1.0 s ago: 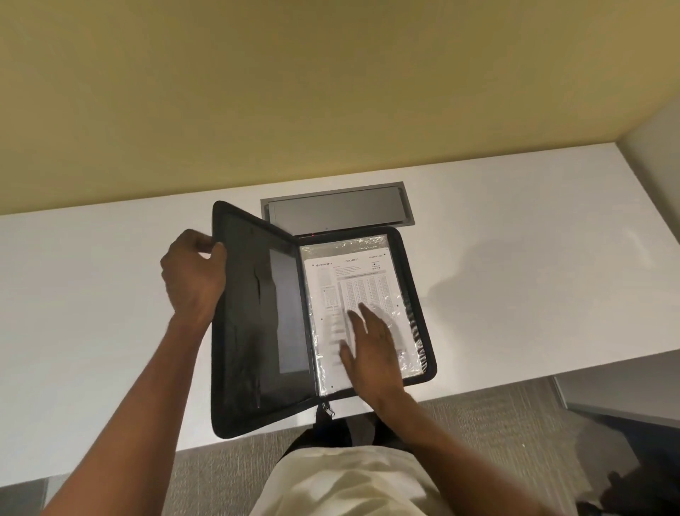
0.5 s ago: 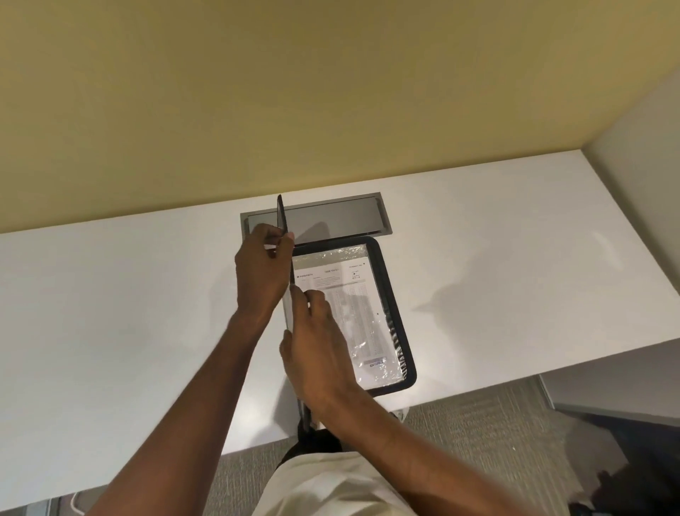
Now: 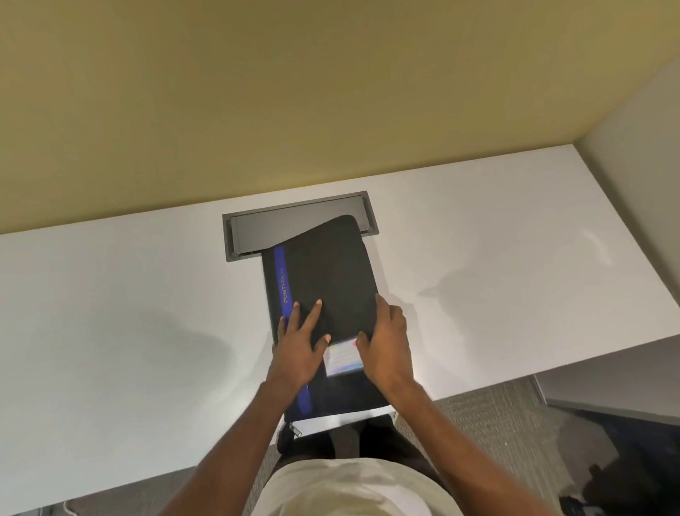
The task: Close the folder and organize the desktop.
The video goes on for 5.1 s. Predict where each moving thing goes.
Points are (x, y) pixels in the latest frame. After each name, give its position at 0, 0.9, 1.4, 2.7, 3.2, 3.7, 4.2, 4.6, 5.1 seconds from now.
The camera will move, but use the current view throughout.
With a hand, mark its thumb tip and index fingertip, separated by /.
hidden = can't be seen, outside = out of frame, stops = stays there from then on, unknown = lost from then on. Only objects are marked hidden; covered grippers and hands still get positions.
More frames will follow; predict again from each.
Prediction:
left hand: (328, 334)/(316, 300) (289, 390)/(281, 381) (285, 434)/(283, 434) (298, 428)/(301, 402) (350, 406)/(350, 356) (346, 411)/(350, 360) (348, 415)/(347, 366) (355, 391)/(351, 353) (332, 249)/(319, 227)
right hand: (361, 330)/(377, 294) (341, 380)/(342, 381) (286, 433)/(301, 435) (378, 401)/(381, 406) (367, 412)/(365, 411) (410, 372)/(410, 371) (397, 305)/(399, 307) (387, 280)/(389, 282) (387, 281)/(391, 284)

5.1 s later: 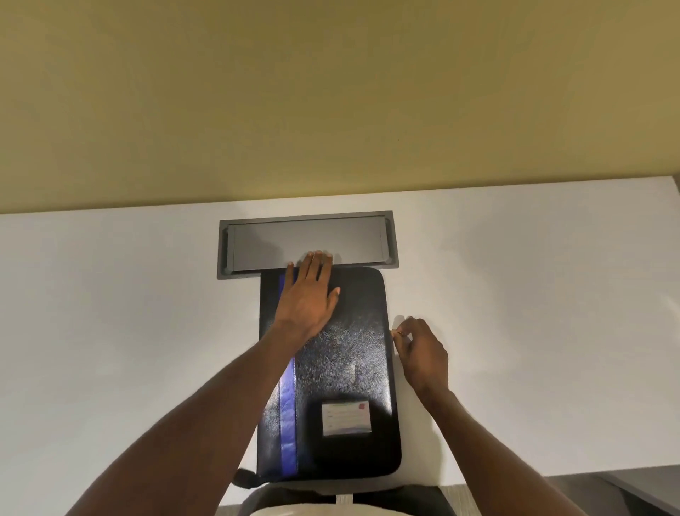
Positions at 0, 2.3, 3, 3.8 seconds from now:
black zippered portfolio folder with blue stripe: (329, 367) (327, 362) (325, 382) (300, 336)
left hand: (337, 287)/(326, 255) (307, 311)/(293, 281) (280, 375)/(266, 363) (256, 325)/(249, 311)
right hand: (398, 332)/(402, 338) (336, 272)/(345, 252) (363, 382)/(386, 356) (343, 325)/(360, 312)

